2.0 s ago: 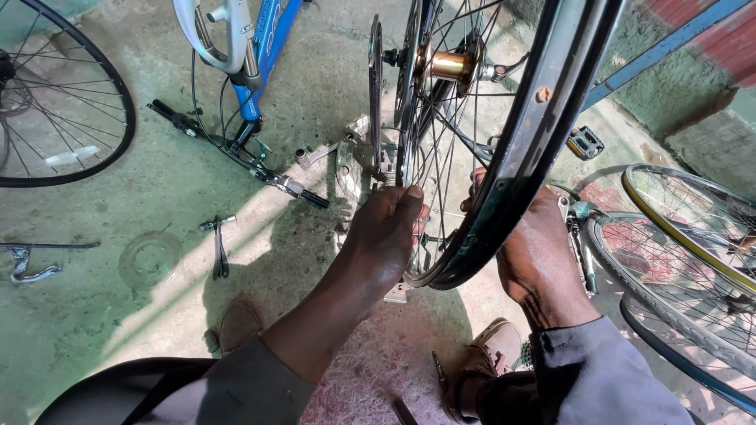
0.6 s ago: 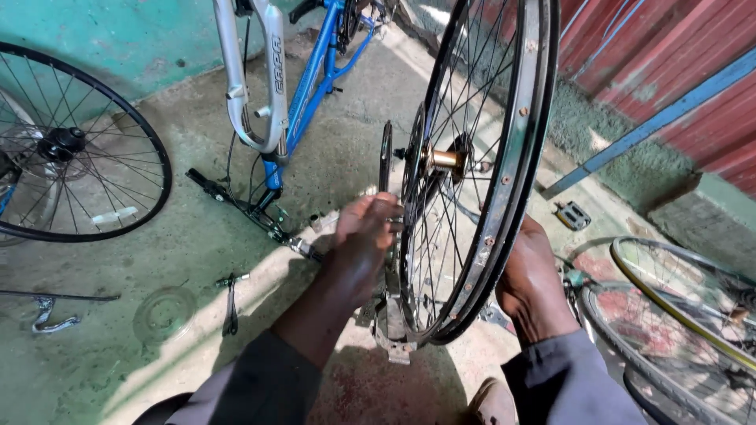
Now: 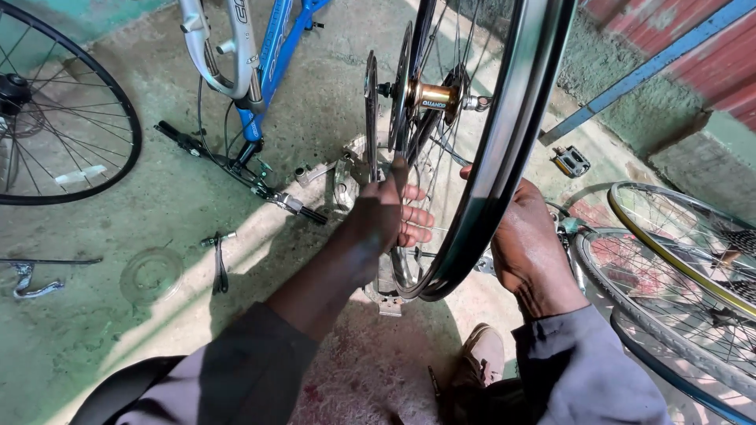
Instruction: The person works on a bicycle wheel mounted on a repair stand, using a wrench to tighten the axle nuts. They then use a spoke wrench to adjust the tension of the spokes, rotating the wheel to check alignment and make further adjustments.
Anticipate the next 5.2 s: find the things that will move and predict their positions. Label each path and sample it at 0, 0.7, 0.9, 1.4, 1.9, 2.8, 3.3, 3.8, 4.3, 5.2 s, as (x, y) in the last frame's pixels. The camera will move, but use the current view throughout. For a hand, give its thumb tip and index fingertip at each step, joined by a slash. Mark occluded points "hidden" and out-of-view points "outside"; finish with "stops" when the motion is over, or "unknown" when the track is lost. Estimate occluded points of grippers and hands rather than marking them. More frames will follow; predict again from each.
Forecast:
left hand: (398, 154)/(422, 197) (378, 165)/(392, 166) (383, 170)/(401, 182) (396, 184)/(407, 191) (404, 187)/(408, 197) (404, 194)/(404, 205) (379, 204)/(392, 189) (392, 205)/(404, 195) (396, 180)/(417, 182) (359, 149)/(375, 157)
right hand: (463, 183)/(466, 177) (469, 177)/(463, 181) (465, 177)/(462, 179) (464, 179)/(462, 180) (461, 183)/(458, 183) (462, 187)/(458, 185) (460, 183)/(458, 184) (457, 186)/(458, 187) stops

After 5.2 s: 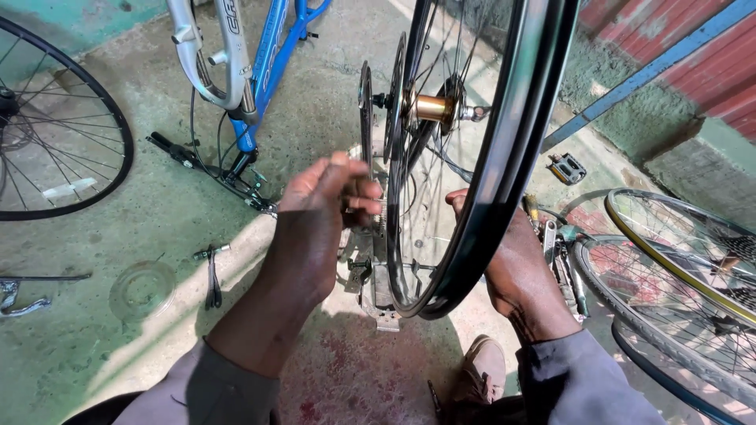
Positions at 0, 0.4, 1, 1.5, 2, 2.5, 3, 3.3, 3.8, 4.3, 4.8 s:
left hand: (350, 164)/(367, 173) (376, 195)/(386, 197) (392, 201)/(396, 214) (390, 202)/(396, 218) (392, 202)/(399, 222) (396, 200)/(400, 216) (415, 217)/(415, 242) (397, 223)/(405, 233) (356, 172)/(398, 220) (359, 170)/(387, 191) (371, 179)/(398, 202)

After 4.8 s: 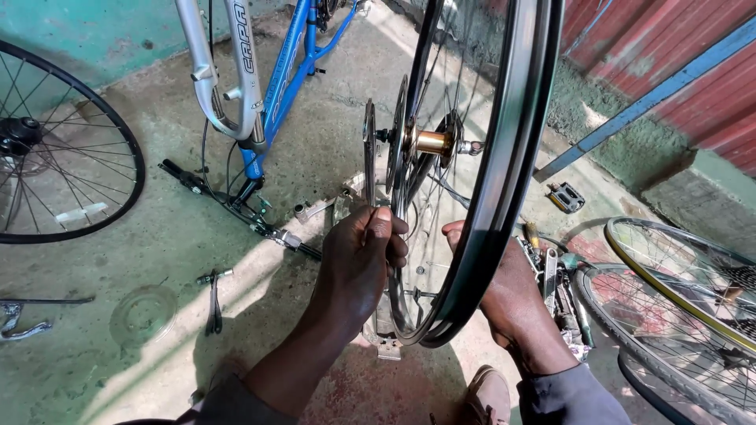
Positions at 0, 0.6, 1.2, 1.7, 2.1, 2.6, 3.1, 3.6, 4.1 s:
left hand: (380, 213)/(405, 235) (393, 227)/(401, 243) (399, 231)/(402, 243) (405, 237)/(406, 247) (404, 233)/(404, 244) (403, 230)/(404, 245) (397, 216)/(403, 243) (313, 173)/(380, 188) (357, 190)/(405, 210)
right hand: (453, 230)/(449, 232) (451, 230)/(452, 233) (450, 239)/(450, 241) (447, 244)/(446, 240) (447, 258)/(441, 245) (461, 231)/(447, 239) (463, 228)/(452, 235) (464, 229)/(452, 236) (460, 237)/(452, 243)

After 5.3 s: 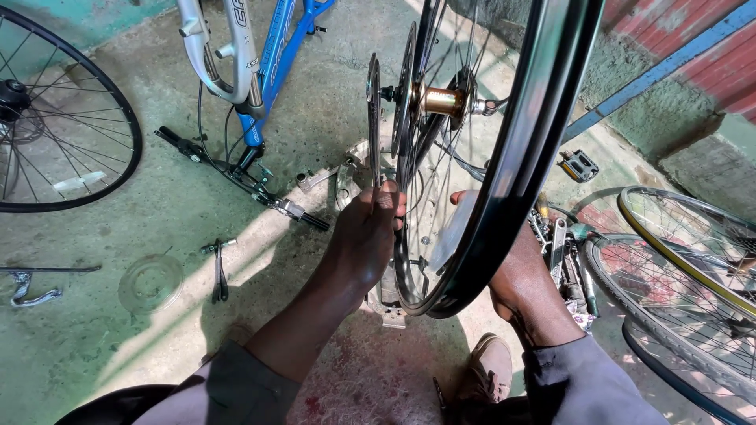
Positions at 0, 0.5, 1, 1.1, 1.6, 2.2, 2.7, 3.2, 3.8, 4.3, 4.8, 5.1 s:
left hand: (385, 182)/(404, 207) (399, 194)/(406, 220) (402, 192)/(408, 217) (404, 193)/(412, 212) (379, 182)/(390, 204) (433, 221)/(405, 215) (414, 221)/(420, 231) (399, 174)/(419, 211) (413, 221)/(423, 225) (408, 232)/(418, 228) (391, 187)/(404, 196) (278, 109)/(321, 109)
right hand: (464, 198)/(454, 202) (465, 196)/(454, 205) (463, 196)/(454, 203) (462, 197)/(453, 206) (465, 203)/(454, 203) (458, 204)/(454, 215) (460, 205)/(453, 213) (461, 204)/(454, 208) (454, 202)/(451, 213) (455, 202)/(453, 208) (465, 202)/(460, 200) (481, 199)/(462, 201)

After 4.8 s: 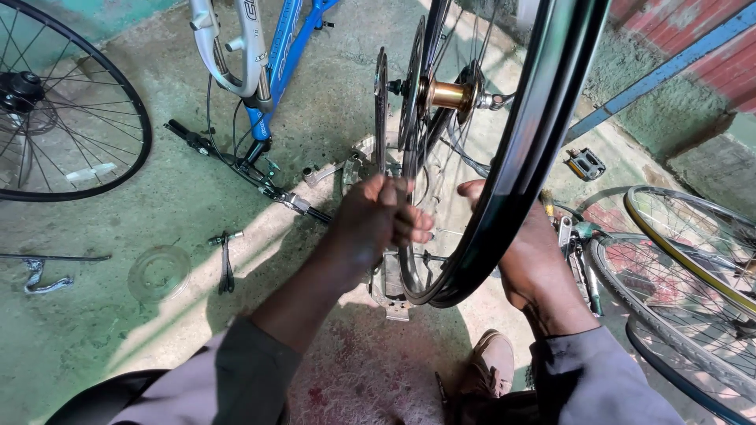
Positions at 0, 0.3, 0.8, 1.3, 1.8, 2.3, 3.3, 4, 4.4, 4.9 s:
small round metal spoke wrench: hidden hidden hidden hidden hidden hidden hidden hidden (432, 258) (414, 259)
left hand: (398, 178)/(411, 188) (288, 96)/(330, 97) (403, 173)/(412, 186) (417, 194)/(420, 204) (422, 181)/(411, 185) (439, 195)/(421, 146) (456, 219)/(481, 156) (412, 214)/(419, 220) (404, 261)/(413, 262) (385, 281)/(394, 263)
right hand: (473, 193)/(467, 191) (488, 191)/(469, 193) (478, 187)/(468, 190) (476, 186)/(466, 190) (477, 194)/(463, 198) (476, 191)/(463, 198) (456, 216)/(450, 217) (453, 198)/(446, 203) (428, 255)/(432, 243) (419, 255)/(416, 240)

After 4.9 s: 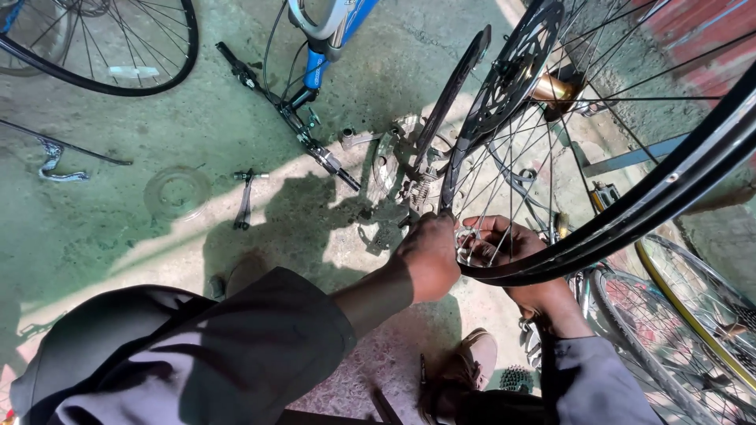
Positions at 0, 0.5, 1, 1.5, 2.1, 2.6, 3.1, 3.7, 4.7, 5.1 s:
left hand: (438, 255)/(444, 241) (439, 260)/(446, 241) (442, 262)/(451, 248) (438, 254)/(447, 233) (465, 233)/(464, 219) (464, 233)/(471, 216) (456, 238)/(464, 233) (449, 249)/(458, 241) (456, 246)/(456, 245) (443, 250)/(445, 244)
right hand: (474, 240)/(472, 225) (483, 237)/(476, 233) (474, 229)/(464, 232) (474, 233)/(471, 236) (488, 240)/(487, 229) (492, 246)/(491, 237) (478, 242)/(480, 235) (475, 234)/(476, 230) (474, 240)/(474, 228) (486, 243)/(484, 228)

